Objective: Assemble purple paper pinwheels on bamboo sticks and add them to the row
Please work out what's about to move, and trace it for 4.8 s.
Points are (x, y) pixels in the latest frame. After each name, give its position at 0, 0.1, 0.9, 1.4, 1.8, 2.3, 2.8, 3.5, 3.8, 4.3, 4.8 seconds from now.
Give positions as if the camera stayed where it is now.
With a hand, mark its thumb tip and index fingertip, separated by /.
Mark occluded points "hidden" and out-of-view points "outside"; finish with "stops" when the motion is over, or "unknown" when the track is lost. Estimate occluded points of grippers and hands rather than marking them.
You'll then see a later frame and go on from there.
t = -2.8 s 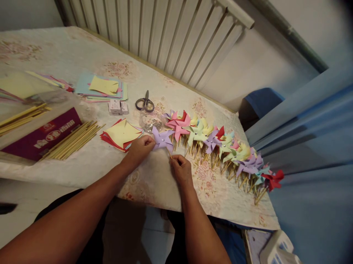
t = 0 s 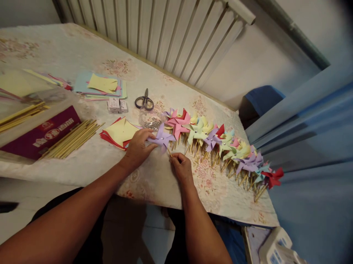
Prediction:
left hand: (156, 143)/(154, 139) (155, 140)/(152, 136) (151, 140)/(150, 143) (156, 144)/(154, 146) (160, 147)/(158, 147) (153, 144)/(148, 134) (156, 145)/(156, 140) (157, 143)/(156, 143) (156, 143)/(155, 142) (154, 141)/(149, 137) (150, 138)/(153, 136)

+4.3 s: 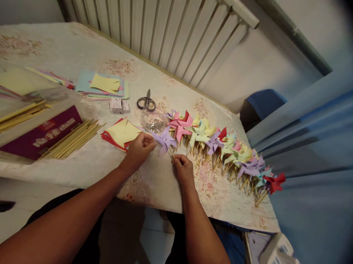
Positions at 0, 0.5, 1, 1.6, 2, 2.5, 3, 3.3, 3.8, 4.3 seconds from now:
left hand: (156, 142)/(151, 138) (152, 140)/(155, 137) (155, 142)/(155, 146) (161, 148)/(158, 145) (154, 141)/(151, 144) (159, 148)/(154, 151) (160, 149)/(155, 147) (153, 145)/(150, 135) (156, 144)/(157, 143) (159, 145)/(157, 145)

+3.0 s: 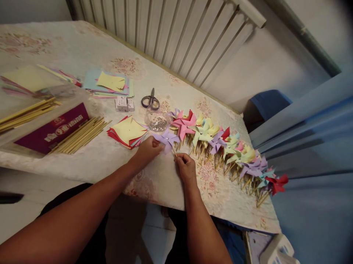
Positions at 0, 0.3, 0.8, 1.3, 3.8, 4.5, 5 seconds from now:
purple paper pinwheel on a bamboo stick: (167, 139) (168, 139) (168, 140) (168, 138) (162, 144) (159, 145) (159, 144)
left hand: (164, 147)/(159, 145) (157, 143)/(154, 133) (160, 142)/(161, 141) (163, 143)/(161, 142) (161, 145)/(161, 142) (158, 134)/(153, 145) (155, 130)/(153, 143)

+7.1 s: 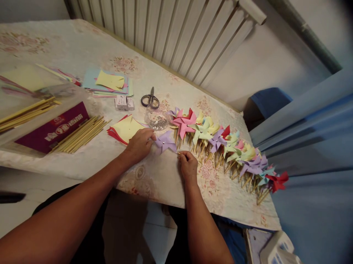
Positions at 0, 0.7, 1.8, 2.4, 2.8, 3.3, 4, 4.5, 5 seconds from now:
purple paper pinwheel on a bamboo stick: (165, 143) (166, 143) (165, 139) (163, 137) (164, 136) stops
left hand: (150, 141)/(155, 141) (153, 143)/(154, 144) (163, 149)/(159, 149) (167, 148)/(165, 150) (168, 146)/(165, 150) (170, 147)/(168, 149) (173, 147)/(169, 150) stops
right hand: (182, 155)/(178, 155) (182, 155)/(178, 156) (181, 154)/(177, 154) (177, 155)/(174, 155) (174, 156)/(172, 157) (173, 157)/(172, 158) stops

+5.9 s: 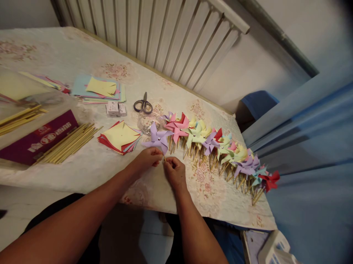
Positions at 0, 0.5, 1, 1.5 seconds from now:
purple paper pinwheel on a bamboo stick: (158, 140) (159, 139) (180, 150) (200, 160)
left hand: (163, 157)/(161, 157) (162, 158)/(161, 159) (146, 165)/(148, 166) (138, 166)/(136, 164)
right hand: (166, 163)/(164, 163) (166, 163)/(165, 163) (180, 175)/(177, 174) (197, 186)/(194, 185)

